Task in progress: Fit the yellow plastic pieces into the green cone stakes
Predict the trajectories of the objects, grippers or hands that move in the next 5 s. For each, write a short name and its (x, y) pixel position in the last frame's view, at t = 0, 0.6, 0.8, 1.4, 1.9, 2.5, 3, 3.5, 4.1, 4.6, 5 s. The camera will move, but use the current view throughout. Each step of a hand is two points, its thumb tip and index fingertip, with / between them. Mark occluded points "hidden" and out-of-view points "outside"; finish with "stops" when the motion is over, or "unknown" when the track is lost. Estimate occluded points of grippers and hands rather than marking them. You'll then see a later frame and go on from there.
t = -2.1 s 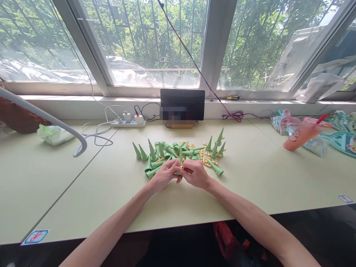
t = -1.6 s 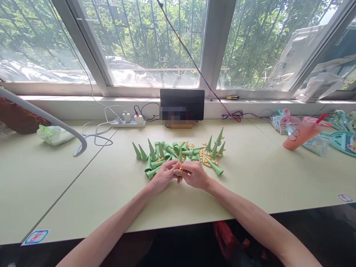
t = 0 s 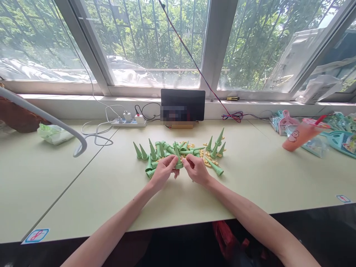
green cone stake: (178, 158) (176, 156) (179, 157) (179, 164) (176, 162) (174, 161) stops
small yellow plastic piece: (182, 159) (183, 159) (187, 153) hidden hidden hidden hidden hidden hidden hidden hidden
left hand: (179, 157)/(180, 165) (182, 161)/(179, 164) (185, 166)/(180, 167) (183, 168)/(179, 171) (179, 164)/(179, 162) (179, 161)/(176, 155) (178, 160)/(176, 156) (179, 161)/(177, 157) (178, 161)/(177, 164) (176, 158)/(173, 162) (176, 157)/(173, 161)
right hand: (183, 160)/(190, 166) (183, 160)/(188, 167) (187, 154)/(193, 165) (190, 153)/(194, 162) (184, 158)/(184, 158) (185, 161)/(184, 161) (184, 161)/(185, 163) (186, 159)/(185, 160) (187, 157)/(185, 158) (186, 160)/(183, 162) (185, 162)/(183, 163)

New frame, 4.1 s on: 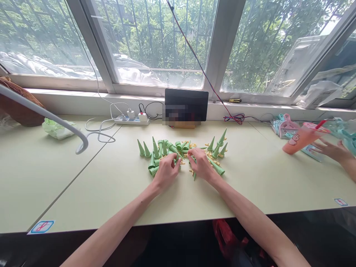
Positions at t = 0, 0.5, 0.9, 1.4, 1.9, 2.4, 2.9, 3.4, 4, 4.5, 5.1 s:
right hand: (189, 156)/(187, 157) (188, 159)/(186, 161) (187, 160)/(185, 162) (185, 160)/(183, 160) (183, 161)/(182, 163) (183, 161)/(182, 165) (181, 165)/(184, 167) (181, 163)/(187, 169) (182, 162)/(183, 164) stops

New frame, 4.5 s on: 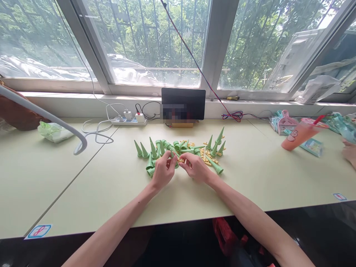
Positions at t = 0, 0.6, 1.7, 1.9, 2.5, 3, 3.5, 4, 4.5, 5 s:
left hand: (178, 157)/(176, 160) (178, 157)/(175, 160) (178, 158)/(176, 161) (178, 158)/(175, 161) (179, 158)/(176, 161) (182, 162)/(179, 159) (183, 166)/(181, 156) (183, 160)/(180, 157) (183, 161)/(179, 161) (182, 164)/(181, 163)
right hand: (180, 164)/(179, 161) (179, 164)/(180, 162) (181, 161)/(183, 166) (180, 164)/(181, 164) (180, 163)/(183, 166) (183, 160)/(189, 167) (184, 157)/(191, 167) (184, 159)/(181, 159) (184, 159)/(183, 162) (184, 159)/(188, 165)

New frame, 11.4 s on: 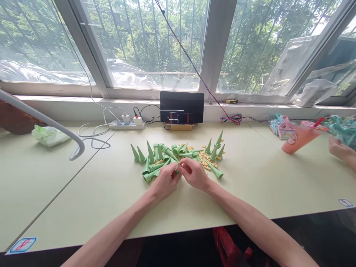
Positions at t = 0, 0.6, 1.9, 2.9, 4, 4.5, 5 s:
green cone stake: (177, 169) (177, 170) (196, 143) hidden (195, 146) stops
left hand: (180, 171)/(176, 177) (178, 173)/(180, 176) (186, 179)/(186, 185) stops
right hand: (179, 168)/(180, 169) (179, 168)/(181, 171) (199, 137)/(198, 139) (196, 141)/(192, 137) (191, 146)/(187, 146) (193, 151)/(189, 150) (185, 151)/(188, 153)

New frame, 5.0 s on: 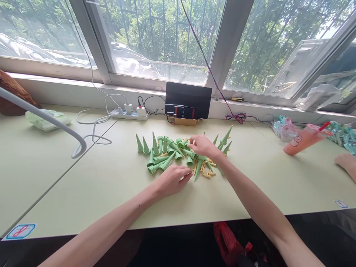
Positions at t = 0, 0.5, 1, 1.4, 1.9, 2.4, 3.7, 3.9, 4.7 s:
green cone stake: (190, 154) (190, 154) (186, 150) (183, 154) (182, 151) (183, 152) (185, 156) (185, 156) (181, 151)
green cone stake: (199, 167) (199, 167) (199, 167) (199, 167) (199, 167) (199, 167) (198, 181) (197, 181) (192, 173)
left hand: (190, 174)/(188, 181) (190, 174)/(188, 182) (188, 162)/(188, 174) (189, 159)/(187, 165) (185, 155)/(184, 160) (185, 156)/(181, 162) (187, 157)/(181, 165) (187, 157)/(181, 165) (183, 153)/(179, 161)
right hand: (189, 145)/(192, 148) (192, 156)/(195, 154) (192, 152)/(194, 150) (183, 165)/(186, 158) (183, 168)/(186, 158) (197, 154)/(199, 157) (193, 172)/(197, 173) (192, 171)/(197, 175) (191, 159)/(192, 163)

